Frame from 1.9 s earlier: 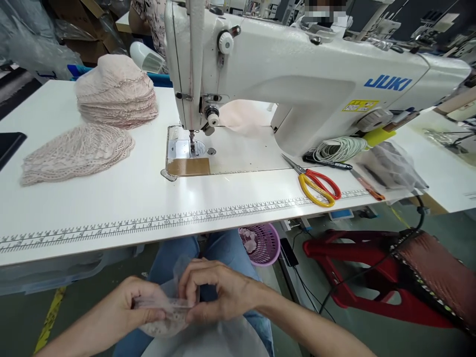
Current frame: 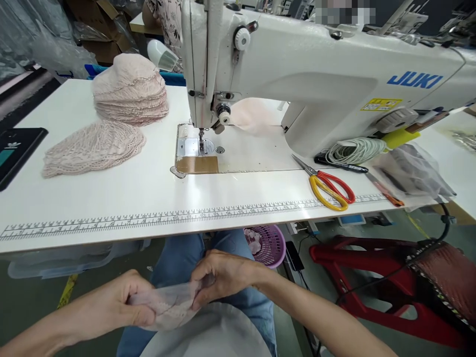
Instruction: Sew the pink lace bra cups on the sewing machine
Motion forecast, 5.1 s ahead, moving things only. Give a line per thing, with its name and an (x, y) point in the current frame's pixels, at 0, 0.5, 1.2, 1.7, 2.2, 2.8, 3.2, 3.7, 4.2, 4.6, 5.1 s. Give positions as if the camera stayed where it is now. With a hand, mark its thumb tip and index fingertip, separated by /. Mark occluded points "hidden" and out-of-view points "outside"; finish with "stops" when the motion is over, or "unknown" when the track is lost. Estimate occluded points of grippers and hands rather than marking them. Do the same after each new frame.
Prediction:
pink lace bra cup with sheer mesh lining: (169, 306) (177, 305) (182, 302) (178, 306) (178, 307) (175, 317) (179, 325) (184, 317) (186, 313) (185, 313) (184, 310)
left hand: (159, 317)/(134, 328) (167, 315)/(173, 309) (172, 312)/(171, 321) (168, 307)/(159, 328) (173, 316)/(156, 315) (168, 325)/(156, 342) (169, 337)/(141, 338) (177, 328)/(155, 328) (175, 324)/(159, 331) (176, 327)/(167, 331) (174, 319)/(174, 321)
right hand: (191, 319)/(191, 307) (185, 323)/(192, 304) (193, 319)/(199, 302) (197, 325)/(194, 310) (189, 323)/(188, 312) (195, 319)/(192, 312) (203, 327)/(198, 325) (203, 329)/(198, 319) (206, 326)/(200, 314) (201, 324)/(195, 316) (207, 322)/(198, 312)

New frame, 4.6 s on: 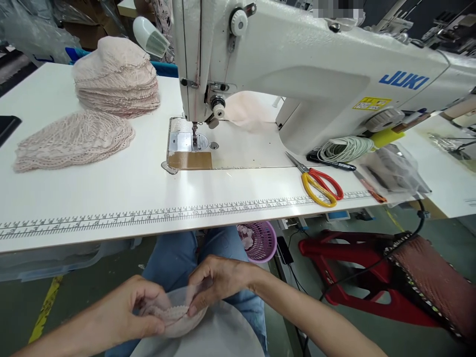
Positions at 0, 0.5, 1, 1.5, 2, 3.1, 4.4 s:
pink lace bra cup with sheer mesh lining: (176, 311) (175, 308) (177, 308) (183, 303) (185, 303) (182, 310) (177, 316)
left hand: (167, 325)/(158, 330) (165, 318)/(165, 319) (172, 323)/(175, 314) (177, 319)/(183, 310) (180, 303)/(172, 311) (178, 311)/(172, 326) (160, 317)/(157, 337)
right hand: (192, 322)/(187, 313) (199, 319)/(190, 309) (197, 319)/(188, 311) (204, 314)/(200, 303) (200, 312)/(200, 306) (199, 317)/(194, 313) (201, 318)/(198, 311)

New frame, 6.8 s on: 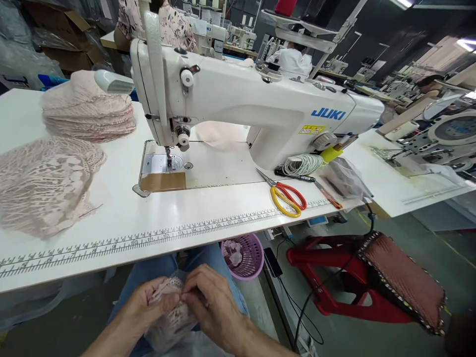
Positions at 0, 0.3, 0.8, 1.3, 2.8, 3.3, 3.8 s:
pink lace bra cup with sheer mesh lining: (170, 313) (172, 304) (177, 296) (178, 302) (179, 310) (160, 278) (136, 240)
left hand: (181, 289)/(179, 298) (181, 289)/(177, 295) (181, 285)/(172, 298) (186, 287)/(182, 294) (185, 311)/(169, 323) unknown
right hand: (183, 294)/(182, 296) (189, 289)/(187, 295) (220, 270)/(211, 277) (196, 297)/(191, 300) (194, 321)/(189, 310) (175, 313)/(176, 268) (160, 277)/(155, 267)

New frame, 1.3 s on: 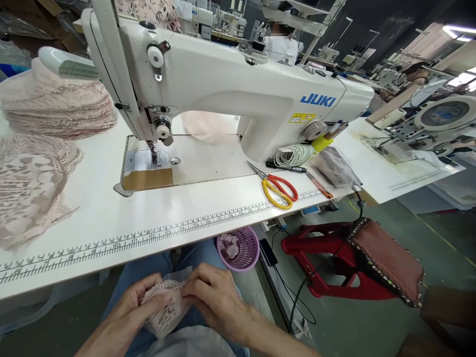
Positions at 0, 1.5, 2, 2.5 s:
pink lace bra cup with sheer mesh lining: (167, 303) (167, 312) (142, 283) (109, 245)
left hand: (174, 287)/(171, 293) (172, 313)/(157, 325) unknown
right hand: (184, 297)/(180, 300) (181, 323)/(178, 310) (157, 318)/(161, 270) (136, 284)/(133, 272)

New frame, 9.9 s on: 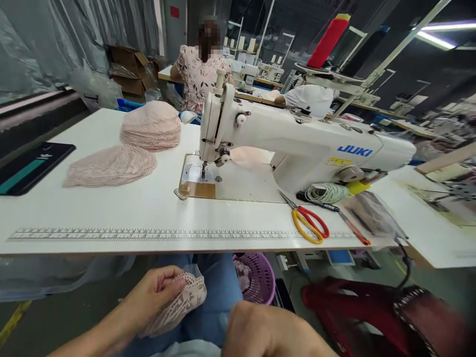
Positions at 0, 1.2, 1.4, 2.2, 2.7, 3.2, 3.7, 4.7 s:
pink lace bra cup with sheer mesh lining: (181, 300) (196, 302) (195, 302) (192, 304) (181, 307) (172, 315) (173, 315) (171, 334)
left hand: (195, 278)/(192, 290) (187, 279)/(199, 280) (185, 277)/(196, 277) (196, 285)/(204, 295) (174, 290)/(180, 297) (155, 298)/(159, 301) (166, 325)/(163, 332) (164, 341)/outside
right hand: outside (197, 285)/(207, 289) (198, 280)/(208, 286) (196, 281)/(204, 288) (197, 321)/(205, 307) (184, 349)/(181, 307) (180, 325)/(183, 319) (190, 354)/(189, 332)

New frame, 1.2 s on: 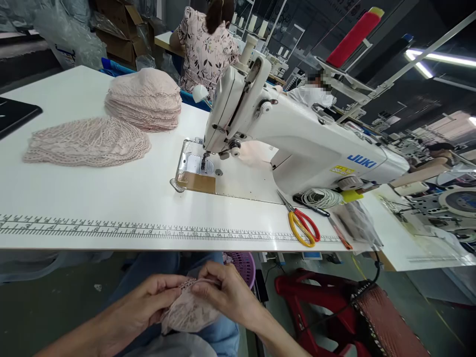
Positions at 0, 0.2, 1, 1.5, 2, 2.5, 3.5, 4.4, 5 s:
pink lace bra cup with sheer mesh lining: (189, 307) (187, 306) (184, 309) (172, 312) (160, 321) (161, 321) (158, 342) (158, 349) (158, 343)
left hand: (182, 285)/(192, 282) (179, 281)/(189, 278) (191, 292)/(197, 298) (165, 295)/(170, 301) (142, 304)/(145, 304) (153, 332)/(149, 338) (151, 352)/outside (156, 356)/outside (149, 356)/outside
right hand: (190, 287)/(200, 291) (191, 282)/(201, 287) (189, 283)/(197, 290) (188, 326)/(196, 310) outside/(171, 311) (170, 333)/(172, 324) outside/(178, 337) outside/(173, 353) outside/(174, 346)

